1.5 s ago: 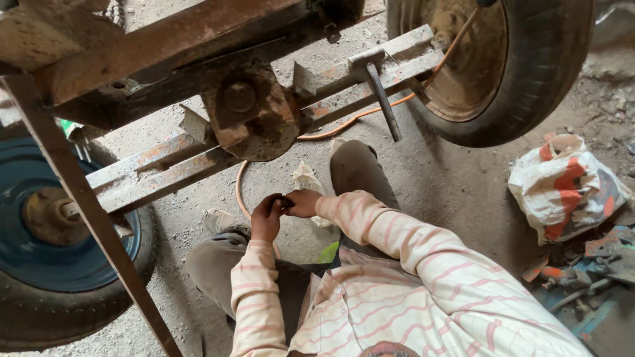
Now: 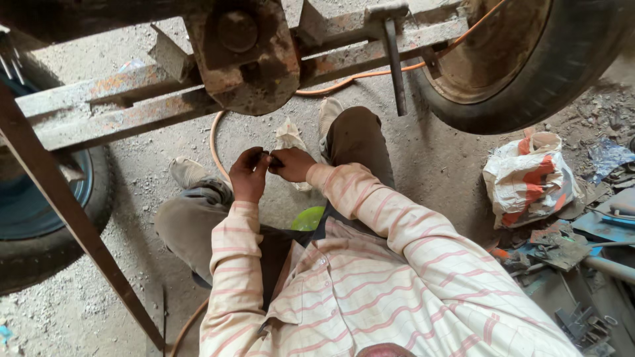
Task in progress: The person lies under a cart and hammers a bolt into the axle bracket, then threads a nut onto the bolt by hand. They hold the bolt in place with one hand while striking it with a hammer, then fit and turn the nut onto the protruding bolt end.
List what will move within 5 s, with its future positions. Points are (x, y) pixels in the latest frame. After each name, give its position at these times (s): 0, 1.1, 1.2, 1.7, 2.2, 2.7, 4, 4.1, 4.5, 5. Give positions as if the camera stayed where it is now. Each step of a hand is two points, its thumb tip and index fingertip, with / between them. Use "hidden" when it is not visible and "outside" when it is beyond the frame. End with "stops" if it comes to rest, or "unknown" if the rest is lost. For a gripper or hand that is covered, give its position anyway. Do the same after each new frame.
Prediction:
long steel hex bolt: (272, 161) (269, 156) (271, 153) (275, 162) (268, 157) (312, 106) (318, 96) stops
left hand: (268, 158)/(261, 149) (269, 151)/(251, 135) (267, 148)/(248, 133) (264, 153)/(255, 135) (260, 150)/(254, 135) (253, 153)/(249, 140) (283, 181)/(277, 166) stops
right hand: (266, 170)/(270, 161) (273, 166)/(273, 157) (273, 166)/(275, 158) (272, 170)/(270, 165) (267, 171)/(268, 164) (323, 106)/(305, 98) (326, 85)/(319, 88) (326, 86)/(319, 89) (319, 85)/(317, 87) (329, 78)/(313, 84)

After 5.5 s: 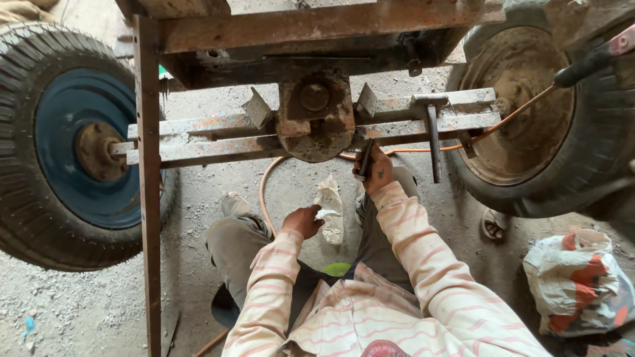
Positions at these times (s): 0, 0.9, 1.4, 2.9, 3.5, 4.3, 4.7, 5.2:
long steel hex bolt: (365, 159) (362, 165) (362, 167) (334, 197) (343, 195) (336, 202) (327, 201) (324, 201)
left hand: (323, 221)/(319, 209) (324, 223)/(320, 210) (325, 225)/(322, 213) (345, 209)/(335, 187) (339, 210)/(341, 207) (344, 212)/(342, 210) (331, 216)/(333, 210) (331, 213)/(331, 207)
right hand: (376, 139)/(363, 146) (368, 143)/(362, 150) (369, 147)/(362, 154) (330, 180)/(330, 183) (350, 154)/(347, 161) (323, 178)/(330, 180) (320, 161)/(325, 172) (318, 169)/(324, 186)

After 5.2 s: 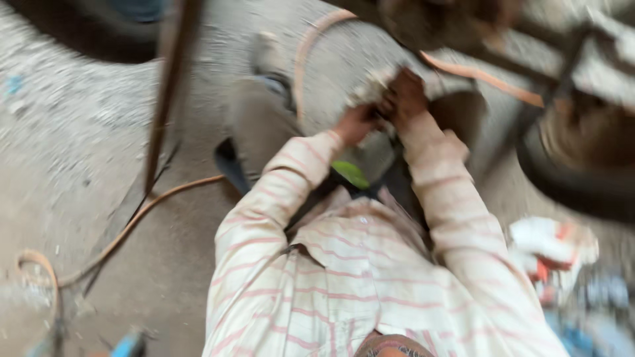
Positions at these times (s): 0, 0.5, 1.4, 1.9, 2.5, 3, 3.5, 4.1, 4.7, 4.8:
long steel hex bolt: (385, 101) (400, 93) (405, 91) (403, 94) (386, 92) (383, 90) (385, 90) (382, 88) (417, 90) (418, 92)
left hand: (385, 119)/(387, 111) (383, 120)/(385, 112) (363, 106)/(367, 95) (380, 95)/(388, 92) (372, 112)/(387, 97) (371, 107)/(381, 91) (379, 110)/(380, 88) (286, 51)/(289, 26) outside outside
right hand: (400, 58)/(395, 84) (429, 59)/(402, 87) (416, 64)/(408, 92) (415, 68)/(408, 94) (397, 58)/(395, 83) (391, 55)/(388, 80) (400, 49)/(382, 74) (376, 64)/(372, 65) (440, 60)/(414, 63) (441, 61)/(416, 64)

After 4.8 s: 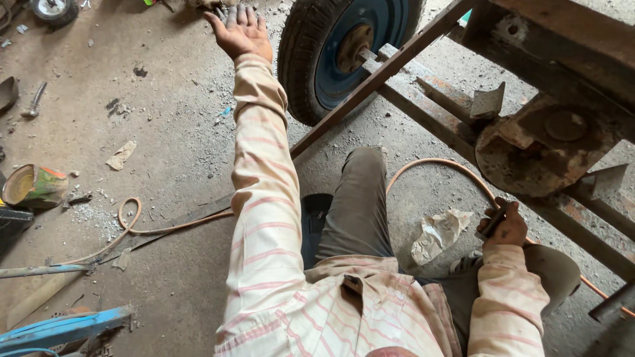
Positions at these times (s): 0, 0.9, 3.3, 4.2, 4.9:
long steel hex bolt: (492, 221) (490, 222) (481, 220) (463, 218) (463, 215)
left hand: (200, 12)/outside (210, 10)/outside (268, 22)/(298, 31) (385, 123)/(394, 120) (369, 122)/(376, 118)
right hand: (520, 202)/(497, 199) (513, 200)/(494, 198) (491, 199)/(486, 200) (468, 200)/(477, 190) (470, 192)/(466, 190)

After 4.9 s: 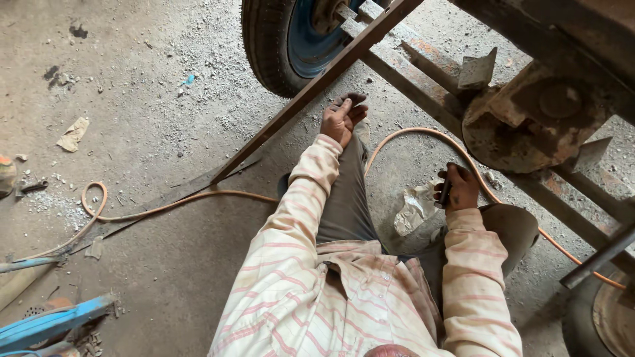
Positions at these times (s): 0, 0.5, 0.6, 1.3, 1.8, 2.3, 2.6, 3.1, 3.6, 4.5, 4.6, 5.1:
left hand: (348, 97)/(356, 92) (385, 110)/(393, 105) (401, 114)/(409, 112) (451, 80)/(453, 58) (434, 84)/(433, 61) (451, 76)/(452, 57) (467, 60)/(475, 39) (472, 59)/(481, 43) (470, 60)/(473, 48) (471, 92)/(470, 73) (468, 98)/(467, 79) (436, 84)/(450, 63)
right hand: (452, 167)/(448, 165) (457, 175)/(456, 169) (457, 171)/(458, 164) (460, 93)/(461, 81) (446, 102)/(453, 71) (475, 101)/(484, 80) (474, 89)/(481, 69) (481, 88)/(481, 54) (465, 101)/(466, 76) (486, 86)/(481, 63) (484, 88)/(480, 64) (425, 103)/(436, 78)

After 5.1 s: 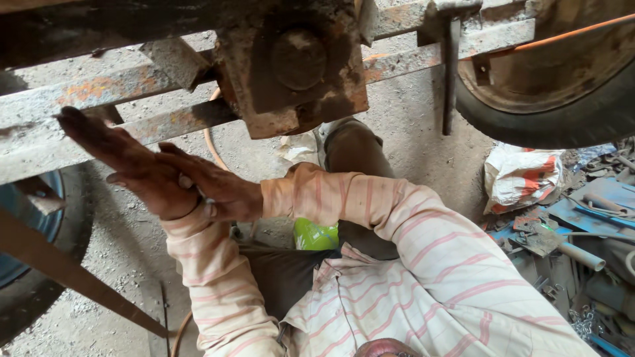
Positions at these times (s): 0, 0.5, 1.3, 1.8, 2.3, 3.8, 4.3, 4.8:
long steel hex bolt: hidden hidden (166, 160) (188, 159) (195, 163) (158, 215) (146, 226) (139, 233)
thin metal hand tool: hidden hidden hidden hidden (378, 19) (376, 86) (369, 103) (314, 133)
left hand: (175, 142)/(151, 134) (172, 163)/(140, 105) (176, 160)/(146, 143) (180, 147)/(131, 129) (190, 151)/(138, 134) (144, 207)/(84, 196) (133, 220)/(70, 210) (127, 226)/(61, 217)
right hand: (206, 216)/(167, 155) (219, 176)/(178, 110) (236, 218)/(201, 174) unknown

